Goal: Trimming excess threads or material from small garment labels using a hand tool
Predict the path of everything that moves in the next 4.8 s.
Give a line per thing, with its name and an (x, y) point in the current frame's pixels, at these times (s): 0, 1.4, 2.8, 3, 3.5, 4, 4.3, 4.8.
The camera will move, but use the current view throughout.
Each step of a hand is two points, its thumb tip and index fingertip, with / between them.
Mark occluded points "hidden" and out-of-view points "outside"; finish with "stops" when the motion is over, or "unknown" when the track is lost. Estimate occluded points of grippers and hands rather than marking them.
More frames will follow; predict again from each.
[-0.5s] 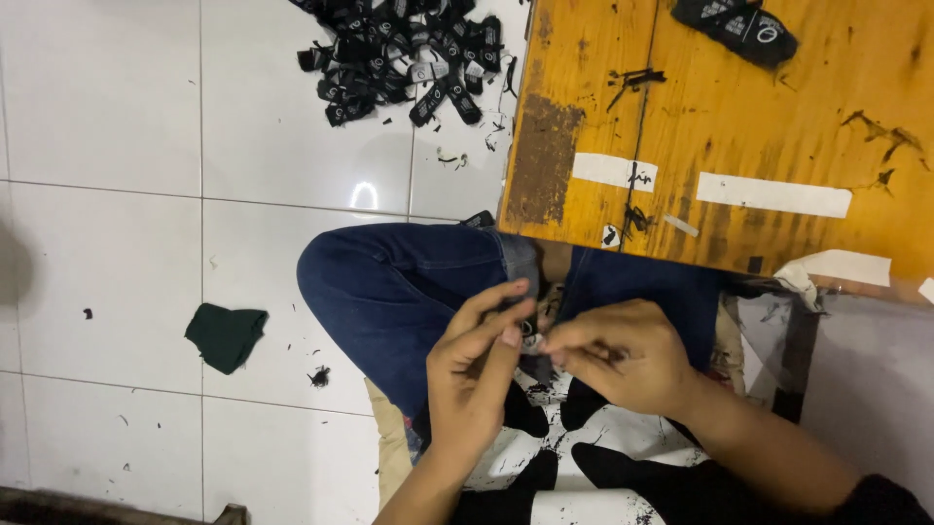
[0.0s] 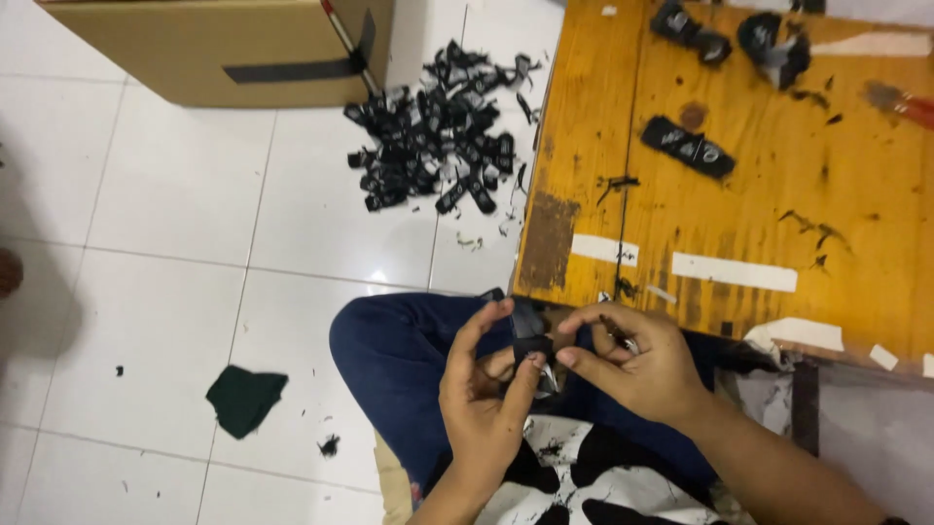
bundle of black garment labels: (537, 365) (591, 191) (588, 201) (586, 202) stops
black thread snips: (619, 340) (644, 153) (640, 144) (646, 146) (626, 134) (604, 175) stops
left hand: (534, 360)/(498, 307) (600, 178)/(580, 166) (604, 196)/(589, 181) (602, 194)/(591, 175) (591, 185)/(598, 168) (585, 183)/(587, 176) stops
right hand: (563, 354)/(564, 331) (603, 165)/(606, 173) (597, 195)/(599, 169) (595, 189)/(598, 174) (637, 123)/(618, 173) (613, 152)/(625, 207) (608, 160)/(631, 206) (605, 159)/(639, 205)

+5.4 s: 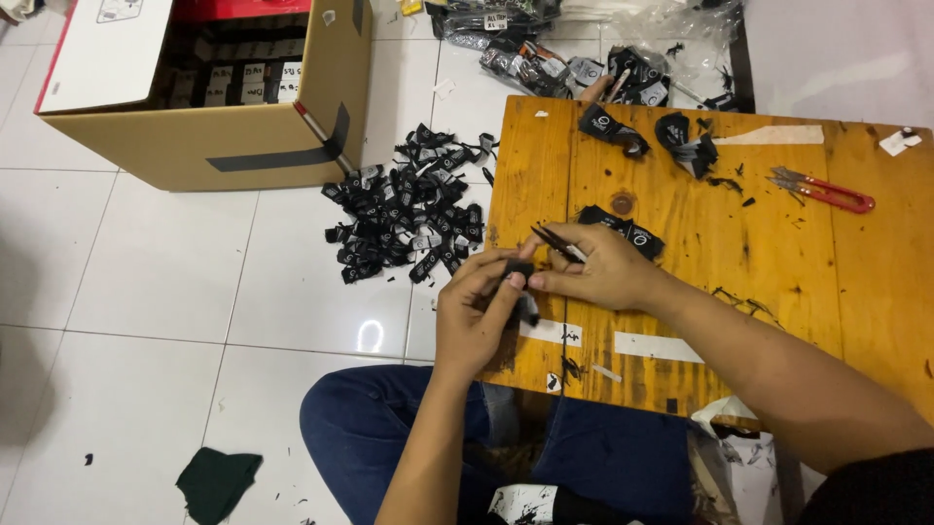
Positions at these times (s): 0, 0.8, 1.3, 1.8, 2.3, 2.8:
left hand: (521, 275)/(523, 261) (525, 286)/(506, 269) (533, 286)/(520, 284) (525, 282)/(516, 283) (496, 265)/(506, 278) (543, 290)/(529, 285)

